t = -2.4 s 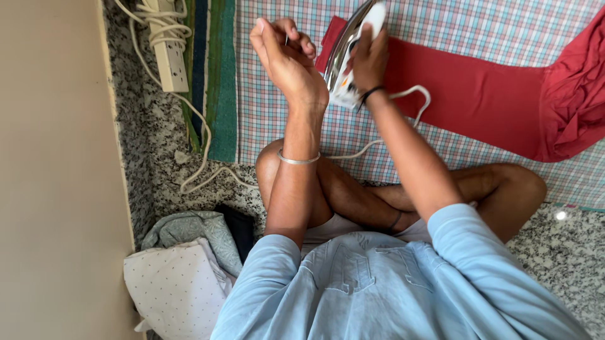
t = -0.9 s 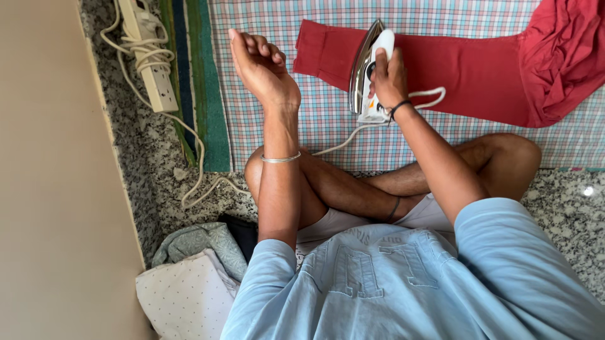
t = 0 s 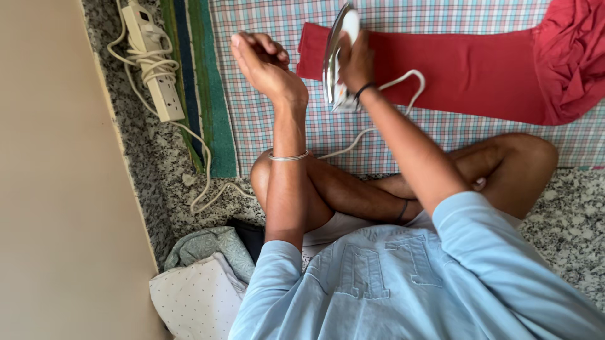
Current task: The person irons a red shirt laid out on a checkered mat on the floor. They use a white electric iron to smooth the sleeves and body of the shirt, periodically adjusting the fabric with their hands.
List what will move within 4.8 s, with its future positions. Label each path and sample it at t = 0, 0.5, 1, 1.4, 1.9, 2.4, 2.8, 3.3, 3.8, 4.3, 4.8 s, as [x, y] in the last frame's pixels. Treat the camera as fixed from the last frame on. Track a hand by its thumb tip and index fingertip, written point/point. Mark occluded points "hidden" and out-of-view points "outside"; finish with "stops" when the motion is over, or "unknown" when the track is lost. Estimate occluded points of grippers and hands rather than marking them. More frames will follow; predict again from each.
white electric iron: [342, 59] [345, 68] [411, 88] [392, 43] [440, 53] [454, 75] [413, 53] [434, 71] [453, 87] [471, 103] [455, 51]
left hand: [232, 41]/[256, 46] [315, 38]/[310, 23] [330, 52]/[312, 26] [336, 54]/[316, 25] [337, 51]/[314, 22] [336, 47]/[321, 21] [333, 40]/[319, 13] [337, 36]/[316, 7] [340, 36]/[319, 6] [330, 35]/[312, 6] [338, 37]/[319, 7]
right hand: [343, 32]/[349, 36] [338, 46]/[345, 44] [401, 75]/[414, 73] [379, 31]/[394, 19] [438, 37]/[447, 30] [457, 51]/[459, 54] [408, 39]/[410, 43] unknown

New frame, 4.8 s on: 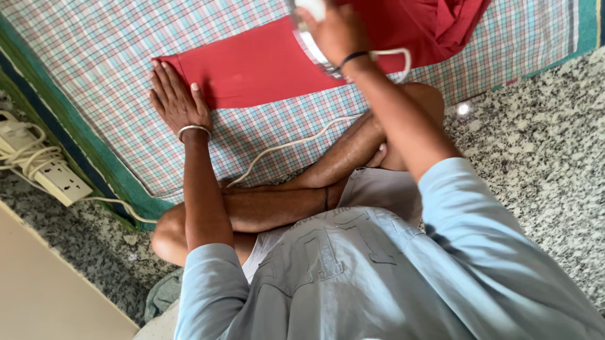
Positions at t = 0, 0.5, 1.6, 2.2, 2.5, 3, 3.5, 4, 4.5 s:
white electric iron: [319, 33] [339, 67] [198, 130] [175, 146] [195, 120] [201, 108] [234, 87] [260, 111] [220, 89]
left hand: [194, 82]/[163, 64] [185, 100]/[161, 81] [344, 198]/[342, 188] [319, 192]/[324, 179] [319, 202]/[321, 195] [317, 199]/[316, 195] [314, 194]/[313, 191] [313, 196]/[315, 193] [313, 200]/[312, 197]
right hand: [308, 19]/[321, 12] [332, 74]/[338, 48] [162, 117]/[182, 107] [151, 144]/[158, 124] [163, 109]/[182, 96] [171, 84]/[188, 86] [202, 64]/[215, 56] [255, 123]/[257, 101] [214, 101]/[215, 75]

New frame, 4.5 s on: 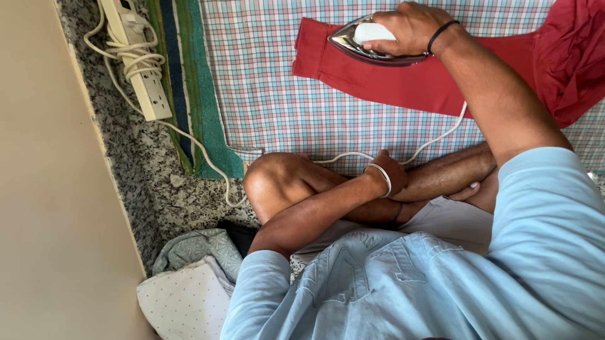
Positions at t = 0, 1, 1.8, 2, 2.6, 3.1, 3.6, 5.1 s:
white electric iron: [375, 41] [352, 37] [328, 32] [370, 47] [411, 90] [358, 46] [436, 56] [392, 47]
left hand: [395, 188]/[390, 185] [395, 188]/[390, 186] [395, 182]/[389, 177] [397, 182]/[392, 167] [387, 177]/[384, 176] [394, 181]/[393, 178] [394, 180]/[386, 174] [396, 187]/[388, 182]
right hand: [367, 47]/[375, 26] [346, 44]/[354, 21] [310, 26]/[319, 5] [359, 39]/[376, 30] [414, 58]/[408, 77] [353, 23]/[355, 39] [443, 16]/[442, 31] [384, 43]/[390, 32]

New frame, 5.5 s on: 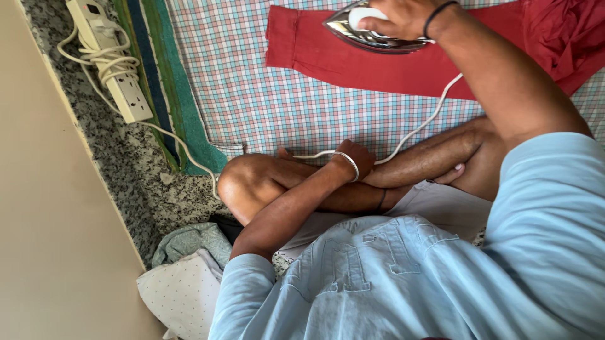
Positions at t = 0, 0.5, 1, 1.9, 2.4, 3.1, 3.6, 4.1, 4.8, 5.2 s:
white electric iron: [372, 28] [345, 52] [344, 65] [343, 87] [298, 54] [478, 64] [387, 61] [292, 63] [153, 67] [165, 73]
left hand: [371, 172]/[364, 165] [371, 173]/[365, 169] [379, 167]/[376, 166] [373, 163]/[371, 160] [374, 171]/[373, 167] [362, 169]/[352, 163] [242, 122]/[217, 128] [187, 261]/[188, 258] [254, 309]/[253, 310] [253, 291]/[250, 286]
right hand: [361, 25]/[373, 14] [335, 55]/[342, 41] unknown

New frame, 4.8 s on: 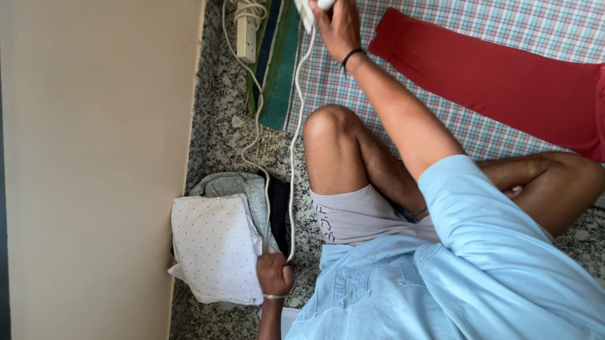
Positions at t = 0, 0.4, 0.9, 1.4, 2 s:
white electric iron: [311, 9] [324, 20] outside stops
red shirt: [544, 96] [544, 96] [544, 96] [544, 96] [556, 119]
left hand: [285, 262]/[285, 262] [294, 247]/[292, 241] [424, 147]/[441, 138] [434, 57]/[468, 33] [445, 41]/[470, 24]
right hand: [315, 8]/[325, 2] [318, 44]/[338, 14] outside [604, 170]/outside outside

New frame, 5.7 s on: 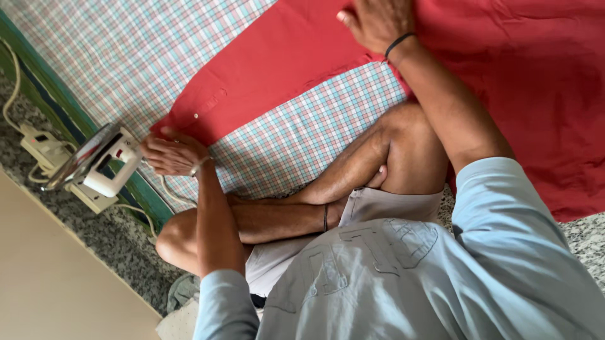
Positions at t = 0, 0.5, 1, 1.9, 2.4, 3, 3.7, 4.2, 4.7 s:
white electric iron: [98, 161] [98, 161] [98, 161] [98, 161] [98, 161] [98, 161] [278, 141] [265, 129] [252, 91]
red shirt: [444, 42] [436, 24] stops
left hand: [158, 129]/[154, 137] [309, 74]/[281, 42] [324, 69]/[284, 28] [297, 111]/[267, 74] [227, 254]/[215, 246] [223, 258]/[221, 264] [222, 261]/[220, 271] [228, 251]/[225, 258] [230, 246]/[226, 256]

